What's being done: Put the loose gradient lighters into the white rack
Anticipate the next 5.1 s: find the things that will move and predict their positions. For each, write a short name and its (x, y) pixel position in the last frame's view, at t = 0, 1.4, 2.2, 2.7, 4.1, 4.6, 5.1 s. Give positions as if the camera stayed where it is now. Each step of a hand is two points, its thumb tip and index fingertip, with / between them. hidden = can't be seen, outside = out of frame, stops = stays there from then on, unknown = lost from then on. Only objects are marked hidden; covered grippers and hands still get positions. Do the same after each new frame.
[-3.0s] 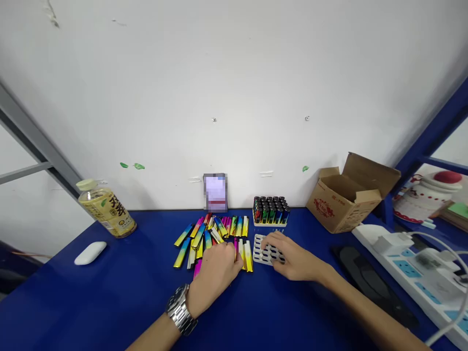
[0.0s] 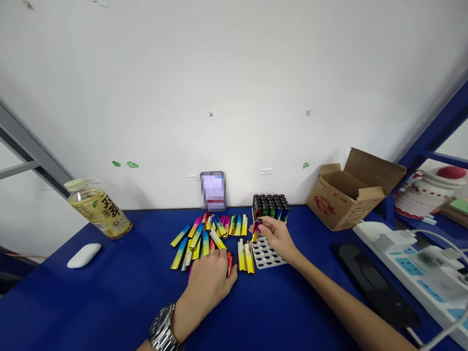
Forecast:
red-gold gradient lighter: (230, 263) (216, 254) (243, 254) (259, 239) stops
red-gold gradient lighter: (219, 280) (219, 280) hidden hidden (221, 254) (245, 250) (263, 240)
left hand: (231, 263)/(224, 263) (213, 239)/(213, 265) (240, 257)/(242, 247) (232, 259)/(228, 265) (218, 244)/(219, 263) (243, 259)/(247, 241) (254, 275)/(258, 260)
right hand: (258, 224)/(252, 226) (254, 234)/(250, 236) (245, 244)/(248, 252) (254, 242)/(257, 241) (260, 266)/(262, 242) (242, 258)/(243, 256) (261, 242)/(267, 245)

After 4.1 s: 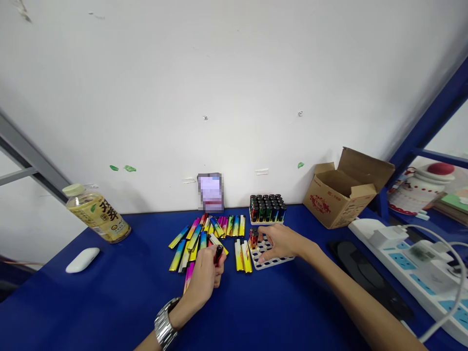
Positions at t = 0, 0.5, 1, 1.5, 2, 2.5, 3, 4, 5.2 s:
white lighter rack: (271, 253) (270, 254) (270, 254) (270, 254) (258, 255) (254, 253) (246, 250) stops
red-gold gradient lighter: (218, 254) (241, 249) (259, 239) (256, 243) (231, 244) stops
silver-gold gradient lighter: (246, 256) (246, 256) (246, 256) (243, 261) (236, 249) (240, 246) (263, 235) (236, 245) (233, 255)
silver-gold gradient lighter: (238, 255) (238, 255) (238, 255) (239, 259) (232, 247) (233, 258) (225, 251) (216, 256) (221, 251)
left hand: (215, 245)/(217, 264) (239, 258)/(244, 241) (251, 274)/(255, 259) (237, 270)/(239, 256) (229, 260)/(233, 248) (237, 264)/(238, 245) (231, 256)/(230, 249) (214, 239)/(226, 261) (216, 241)/(231, 254)
right hand: (257, 266)/(260, 242) (238, 257)/(240, 255) (257, 241)/(264, 244) (256, 251)/(266, 252) (260, 278)/(261, 255) (235, 252)/(230, 245) (263, 216)/(260, 242) (239, 243)/(235, 244) (237, 263)/(239, 263)

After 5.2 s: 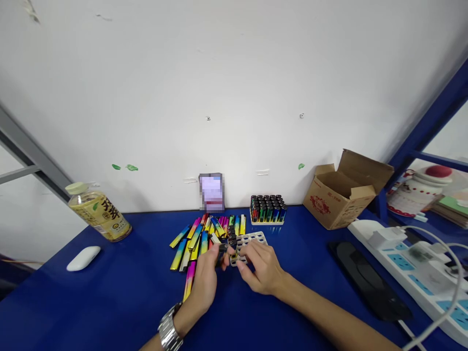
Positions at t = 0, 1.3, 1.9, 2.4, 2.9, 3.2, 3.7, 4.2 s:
silver-gold gradient lighter: (223, 250) (236, 254) stops
orange-gold gradient lighter: hidden hidden (241, 255) (259, 229) (263, 232) (260, 233) (257, 237) (250, 229)
blue-gold gradient lighter: (204, 244) hidden (233, 275) (226, 253) (223, 248) (215, 258) (213, 256) (212, 251)
left hand: (218, 240)/(233, 253) (223, 249)/(215, 254) (240, 267)/(237, 278) (221, 247)/(232, 261) (218, 242)/(229, 256) (214, 243)/(212, 273) (213, 242)/(213, 270) (208, 233)/(219, 257)
right hand: (239, 262)/(240, 262) (236, 264)/(237, 258) (242, 260)/(233, 244) (256, 224)/(260, 243) (253, 232)/(263, 243) (250, 230)/(260, 250) (262, 222)/(248, 240) (248, 224)/(247, 227)

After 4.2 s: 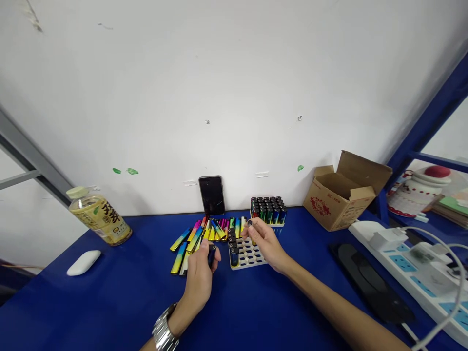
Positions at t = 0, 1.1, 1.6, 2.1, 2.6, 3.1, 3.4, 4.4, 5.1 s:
orange-gold gradient lighter: (251, 231) (239, 236) (239, 236) hidden hidden hidden hidden hidden hidden
blue-gold gradient lighter: (212, 254) (243, 237) (247, 235) (243, 237) stops
red-gold gradient lighter: (211, 250) (211, 250) (211, 250) (211, 250) (212, 259) (219, 242) (236, 244) (263, 237) (260, 237)
blue-gold gradient lighter: (204, 256) (204, 256) (204, 256) (204, 256) hidden hidden hidden (216, 253) (210, 253)
left hand: (208, 235)/(220, 260) (224, 249)/(227, 248) (212, 225)/(214, 225) (203, 192)/(201, 192) (208, 246)/(201, 251) (211, 249)/(212, 251) (229, 249)/(230, 235) (226, 244)/(219, 258) (216, 248)/(213, 263)
right hand: (248, 226)/(247, 230) (240, 238)/(238, 238) (244, 239)/(245, 231) (240, 243)/(242, 240) (242, 242)/(241, 242) (249, 242)/(247, 239) (229, 253)/(225, 229) (258, 223)/(262, 247) (257, 221)/(256, 247)

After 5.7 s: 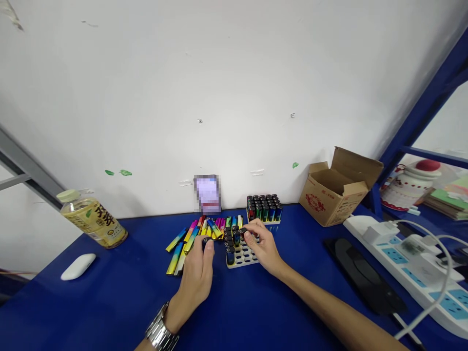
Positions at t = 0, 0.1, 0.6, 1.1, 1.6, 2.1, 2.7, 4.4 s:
red-gold gradient lighter: (249, 234) (242, 236) (240, 241) (239, 243) stops
blue-gold gradient lighter: (206, 242) (206, 240) (210, 239) (240, 242) (238, 248) (237, 253) stops
magenta-gold gradient lighter: (186, 289) (186, 289) (186, 289) (186, 289) (186, 289) (190, 274) (204, 239) (203, 243)
silver-gold gradient lighter: (240, 222) (240, 222) (240, 222) (240, 222) (240, 222) (237, 221) (240, 226) (256, 229)
left hand: (209, 241)/(213, 246) (210, 240)/(214, 244) (209, 241)/(215, 235) (242, 244)/(244, 242) (242, 247)/(243, 236) (195, 276)/(186, 282) (208, 243)/(209, 247) (213, 236)/(205, 251)
right hand: (245, 232)/(241, 233) (244, 233)/(239, 234) (246, 240)/(240, 245) (256, 234)/(249, 233) (253, 234)/(248, 237) (241, 226)/(238, 225) (244, 228)/(239, 229) (255, 216)/(252, 234)

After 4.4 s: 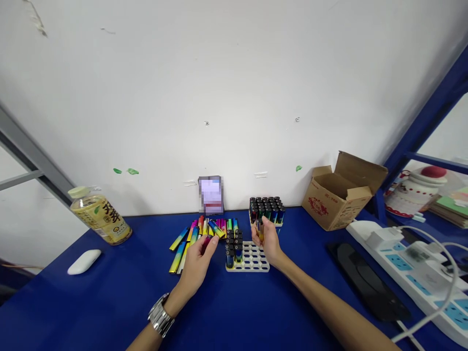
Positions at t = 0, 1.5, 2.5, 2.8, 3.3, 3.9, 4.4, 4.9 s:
magenta-gold gradient lighter: (207, 242) (228, 253) (239, 256) (239, 261) stops
silver-gold gradient lighter: (260, 230) (251, 237) (248, 237) stops
teal-gold gradient lighter: hidden (194, 241) (194, 241) (197, 236) (196, 231) (211, 229) (208, 245) (212, 250)
blue-gold gradient lighter: (216, 229) (216, 229) (216, 229) (216, 229) (214, 229) (262, 207) (266, 224) (266, 228)
left hand: (216, 235)/(208, 251) (228, 255)/(232, 248) (235, 259)/(243, 247) (201, 234)/(197, 234) (195, 236)/(193, 241) (214, 237)/(215, 232) (218, 237)/(212, 253) (211, 237)/(218, 255)
right hand: (259, 218)/(255, 235) (251, 223)/(250, 231) (248, 233)/(245, 233) (253, 226)/(247, 232) (210, 232)/(213, 222) (256, 211)/(258, 215) (260, 223)/(269, 235) (256, 224)/(268, 238)

